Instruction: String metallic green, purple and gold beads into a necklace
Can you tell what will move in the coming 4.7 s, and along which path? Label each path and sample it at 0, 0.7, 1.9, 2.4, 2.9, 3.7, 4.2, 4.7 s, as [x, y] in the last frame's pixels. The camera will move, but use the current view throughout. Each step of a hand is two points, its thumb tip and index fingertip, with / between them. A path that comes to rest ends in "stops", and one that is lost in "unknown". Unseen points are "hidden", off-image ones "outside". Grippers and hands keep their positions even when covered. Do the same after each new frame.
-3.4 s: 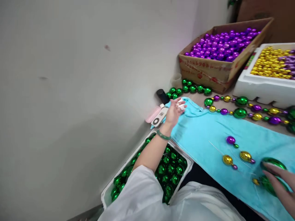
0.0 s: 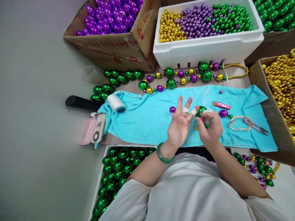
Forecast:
long beading needle: hidden hidden hidden hidden hidden hidden [160, 111] [137, 135]
left hand: [174, 111]/[183, 95] [191, 115]/[181, 95] [193, 114]/[188, 96] [201, 123]/[198, 120] [171, 125]/[176, 121] [163, 118]/[166, 116] [152, 125]/[145, 116] [169, 136]/[172, 131]
right hand: [196, 118]/[199, 116] [199, 118]/[196, 119] [200, 112]/[202, 106] [221, 115]/[197, 113] [197, 125]/[198, 123] [178, 124]/[176, 125] [174, 124]/[170, 123] [165, 143]/[157, 142]

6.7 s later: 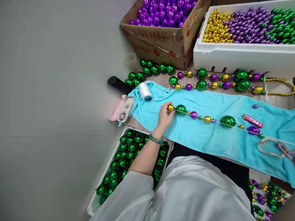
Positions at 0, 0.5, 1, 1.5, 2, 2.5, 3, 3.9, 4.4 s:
long beading needle: hidden hidden [221, 109] [240, 109] [267, 105] [271, 110] [268, 109] [218, 113] [220, 113]
left hand: [173, 112]/[172, 103] [178, 120]/[174, 104] [186, 113]/[185, 98] [189, 94]/[194, 83] [286, 32]/[285, 36] [284, 36]/[290, 32] outside [205, 91]/[210, 89] [205, 94]/[209, 92]

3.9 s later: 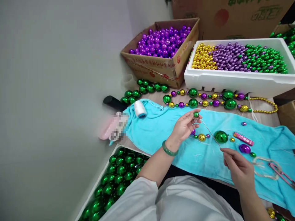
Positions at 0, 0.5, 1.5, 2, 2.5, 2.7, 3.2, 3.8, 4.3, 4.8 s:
long beading needle: [210, 133] [212, 133] [215, 125] [225, 123] [235, 120] [233, 133] [210, 139] [211, 139] stops
small green bead: [196, 115] [195, 118] [223, 142] [232, 140] [241, 139] [239, 147] [224, 153] [226, 154] [223, 149] [222, 148]
large purple bead: hidden hidden hidden hidden hidden [193, 101] [191, 119] [190, 119] [199, 127] [202, 125]
left hand: [195, 114]/[200, 111] [195, 116]/[199, 113] [193, 101]/[192, 97] [170, 51]/[168, 51] [160, 47]/[175, 62] [191, 98]/[191, 90] [188, 118]/[192, 113] [187, 118]/[192, 112] [199, 134]/[199, 117] [202, 131]/[202, 119]
right hand: [225, 155]/[221, 151] [227, 154]/[225, 149] [224, 148]/[223, 148] unknown

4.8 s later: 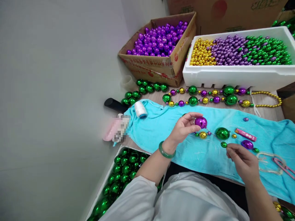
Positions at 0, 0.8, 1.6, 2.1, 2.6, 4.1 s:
long beading needle: [214, 135] [215, 128] [218, 126] [219, 122] [208, 131] [205, 127]
small green bead: [224, 145] [226, 141] [232, 135] [234, 137] [224, 149] [210, 132]
large purple bead: [201, 123] [220, 135] [224, 134] [224, 131] [216, 137] [207, 130]
small gold bead: hidden hidden hidden [205, 102] [191, 117] [201, 123]
left hand: [201, 129]/[201, 116] [207, 132]/[214, 115] [195, 58]/[195, 57] [204, 99]/[208, 98] [189, 116]/[195, 113] [201, 120]/[203, 121]
right hand: [227, 150]/[226, 149] [228, 145]/[226, 145] [233, 143]/[231, 141] [234, 144]/[233, 142] [228, 153]/[226, 151] [213, 136]/[211, 137]

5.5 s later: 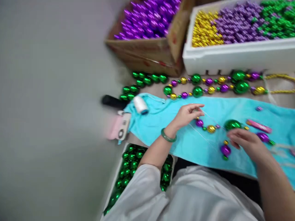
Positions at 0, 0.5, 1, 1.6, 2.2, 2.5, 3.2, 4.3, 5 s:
long beading needle: hidden hidden [210, 122] [215, 130] [216, 131] [217, 130] [220, 131] [243, 108] [262, 114]
large green bead: hidden hidden [146, 84] [187, 104] [191, 105] [192, 105] [207, 114] [235, 142] [235, 142]

